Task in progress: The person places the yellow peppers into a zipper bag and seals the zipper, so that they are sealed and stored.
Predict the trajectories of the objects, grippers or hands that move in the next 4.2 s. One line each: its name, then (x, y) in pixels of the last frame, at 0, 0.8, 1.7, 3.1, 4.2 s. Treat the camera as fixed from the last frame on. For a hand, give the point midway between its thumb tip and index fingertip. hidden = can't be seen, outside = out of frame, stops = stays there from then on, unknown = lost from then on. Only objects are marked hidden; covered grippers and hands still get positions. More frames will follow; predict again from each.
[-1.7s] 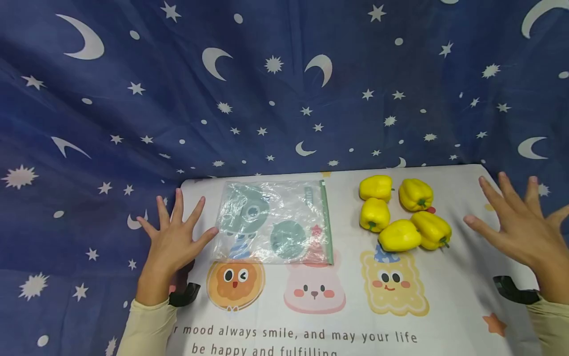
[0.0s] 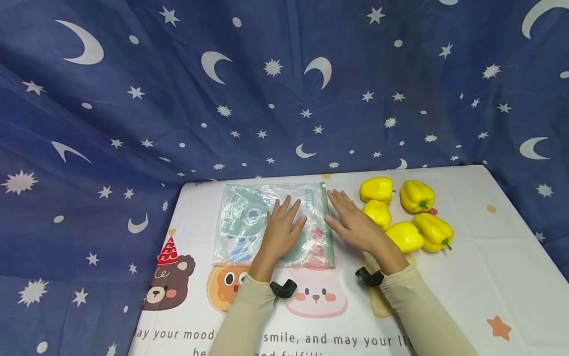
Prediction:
left hand: (302, 208) (305, 213) (322, 216) (315, 216) (308, 217)
right hand: (326, 205) (329, 212) (329, 221) (326, 222) unknown

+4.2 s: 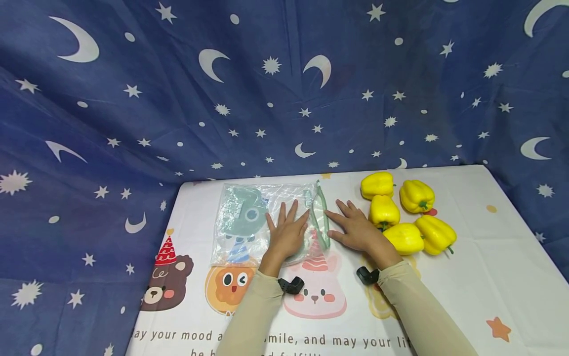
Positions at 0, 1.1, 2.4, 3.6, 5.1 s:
left hand: (307, 217) (301, 216) (287, 217) (292, 215) (292, 215)

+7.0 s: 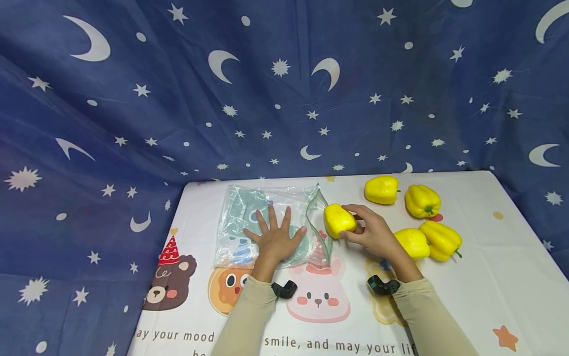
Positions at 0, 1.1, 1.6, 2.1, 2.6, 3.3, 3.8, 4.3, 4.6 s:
yellow bell pepper: (339, 221) (327, 227) (324, 226) (323, 223) (322, 223) (321, 226) (318, 226) (318, 225) (312, 226)
right hand: (340, 220) (332, 225) (331, 225) (331, 224) (330, 224) (330, 226) (328, 224) (331, 227) (327, 230)

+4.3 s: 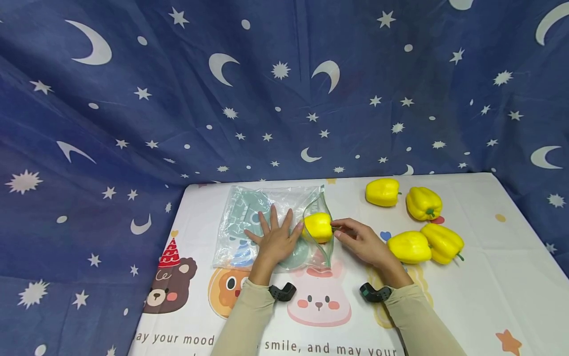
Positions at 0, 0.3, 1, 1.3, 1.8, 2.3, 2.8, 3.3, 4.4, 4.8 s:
yellow bell pepper: (318, 227) (312, 228) (308, 228) stops
yellow bell pepper: (410, 247) (410, 247) (410, 247) (410, 247) (410, 247) (410, 247) (410, 247) (410, 247) (376, 235) (360, 234)
right hand: (331, 229) (328, 232) (327, 237) (325, 238) (325, 237) (327, 238) (342, 228) (386, 231) (377, 231) (364, 225)

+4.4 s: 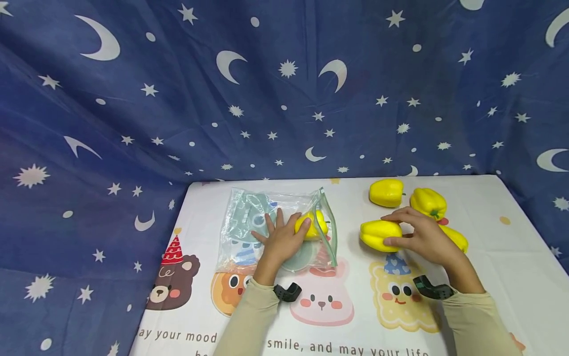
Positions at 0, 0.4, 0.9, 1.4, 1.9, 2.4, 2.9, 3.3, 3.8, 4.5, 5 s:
yellow bell pepper: (381, 235) (365, 234) (347, 237) (342, 240) (337, 243) (334, 244) (327, 245) (322, 245) (317, 246) (312, 248) (311, 248)
right hand: (381, 231) (368, 226) (353, 227) (352, 232) (349, 233) (347, 237) (341, 238) (334, 239) (331, 241) stops

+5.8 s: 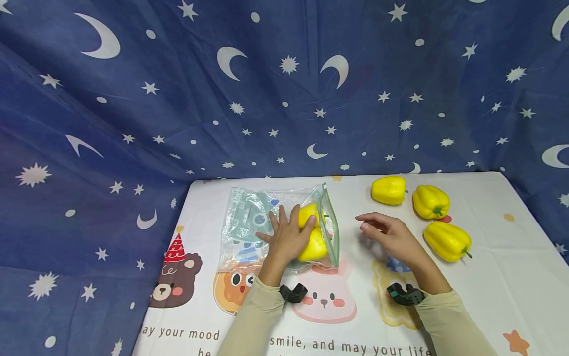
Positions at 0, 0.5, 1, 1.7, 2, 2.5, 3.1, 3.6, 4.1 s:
yellow bell pepper: (447, 241) (447, 241) (447, 241) (446, 241) (445, 241) (439, 237) (412, 226) (389, 223) (368, 219)
right hand: (358, 223) (398, 207) (432, 213) (438, 227) (439, 227) (435, 223) (415, 210) (390, 209) (369, 211)

